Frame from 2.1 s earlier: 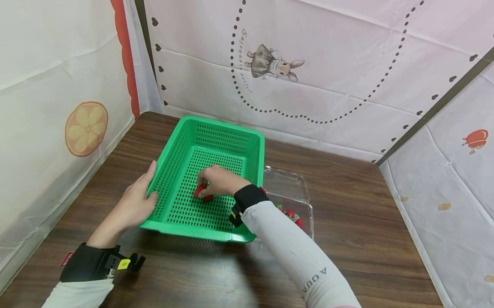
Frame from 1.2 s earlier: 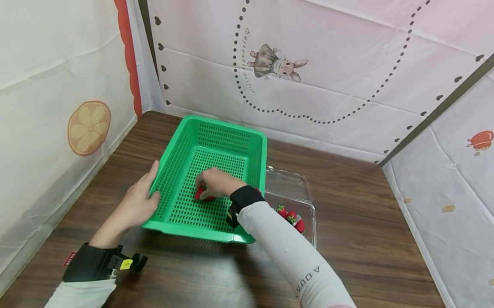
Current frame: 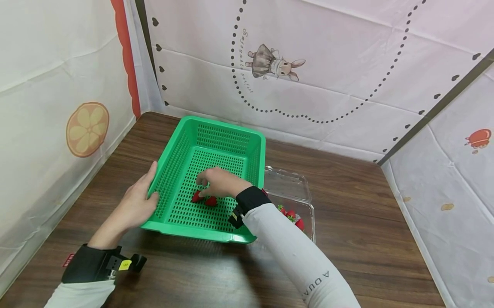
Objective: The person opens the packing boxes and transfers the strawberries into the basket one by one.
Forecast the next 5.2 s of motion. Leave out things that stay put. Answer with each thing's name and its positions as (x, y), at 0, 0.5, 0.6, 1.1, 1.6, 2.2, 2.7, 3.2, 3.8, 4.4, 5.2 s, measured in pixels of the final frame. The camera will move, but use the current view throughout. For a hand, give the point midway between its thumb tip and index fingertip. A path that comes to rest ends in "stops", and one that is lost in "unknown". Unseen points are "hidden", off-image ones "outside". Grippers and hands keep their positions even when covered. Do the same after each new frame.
right hand: (189, 191) (191, 188) (192, 188) (197, 190) (203, 193) (213, 197) (231, 199) (247, 196) (255, 199) (255, 208) (245, 217)

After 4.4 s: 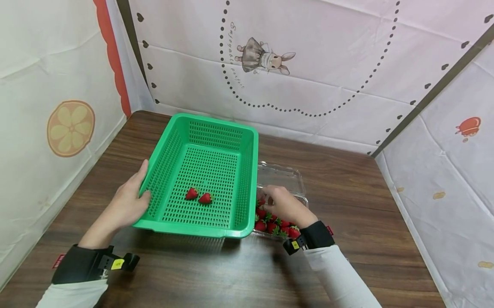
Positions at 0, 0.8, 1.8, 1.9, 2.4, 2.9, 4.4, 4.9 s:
red strawberry: (262, 212) (262, 212) (260, 212) (260, 212) (261, 211) (263, 207) (253, 178) (240, 175)
right hand: (250, 204) (240, 213) (240, 216) (240, 216) (239, 213) (248, 210) (241, 181) (228, 178)

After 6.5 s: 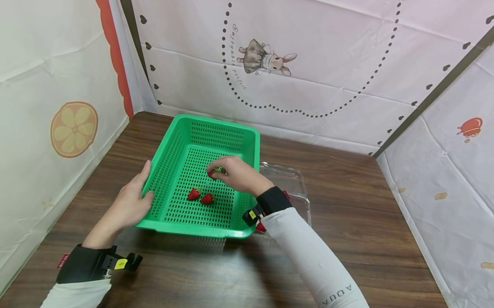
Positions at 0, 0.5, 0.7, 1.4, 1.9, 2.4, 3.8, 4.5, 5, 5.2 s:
red strawberry: (213, 175) (209, 176) (209, 178) (208, 183) (207, 187) stops
right hand: (201, 175) (197, 177) (197, 179) (196, 185) (194, 188) (195, 189) (201, 183) (212, 186) (227, 189) (232, 188)

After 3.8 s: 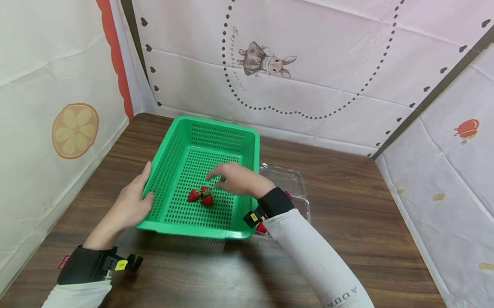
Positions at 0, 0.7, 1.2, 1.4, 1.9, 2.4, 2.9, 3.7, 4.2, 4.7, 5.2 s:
red strawberry: hidden (265, 216) (265, 216) (265, 216) (265, 216) (265, 216) (265, 216) (266, 218) (266, 219) (268, 216) (271, 204)
right hand: (201, 184) (212, 187) (227, 190) (233, 189) (252, 186) (253, 205) (252, 222) (251, 225) (249, 225) (250, 220) (257, 206)

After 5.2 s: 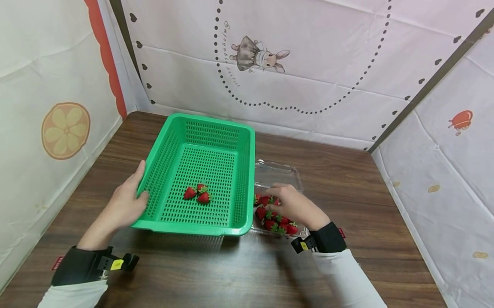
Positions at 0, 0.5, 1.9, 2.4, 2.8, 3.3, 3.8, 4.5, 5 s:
red strawberry: (266, 200) (270, 184) (239, 174) (227, 177) (216, 179) (206, 185) (204, 188) (200, 193) (196, 196)
right hand: (253, 202) (256, 187) (225, 175) (213, 182) (204, 183) (194, 187) (193, 191) (189, 195) (186, 198)

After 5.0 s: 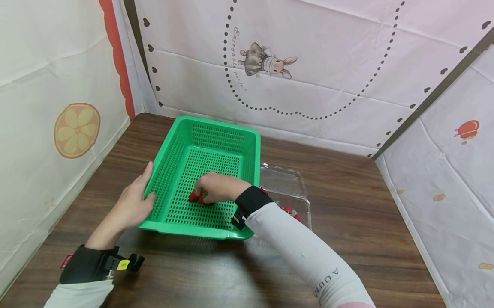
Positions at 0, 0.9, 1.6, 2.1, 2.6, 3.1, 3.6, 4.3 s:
red strawberry: (202, 198) (198, 202) (199, 205) (200, 210) stops
right hand: (192, 200) (190, 204) (192, 204) (193, 199) (196, 198) (206, 196) (228, 191) (254, 187)

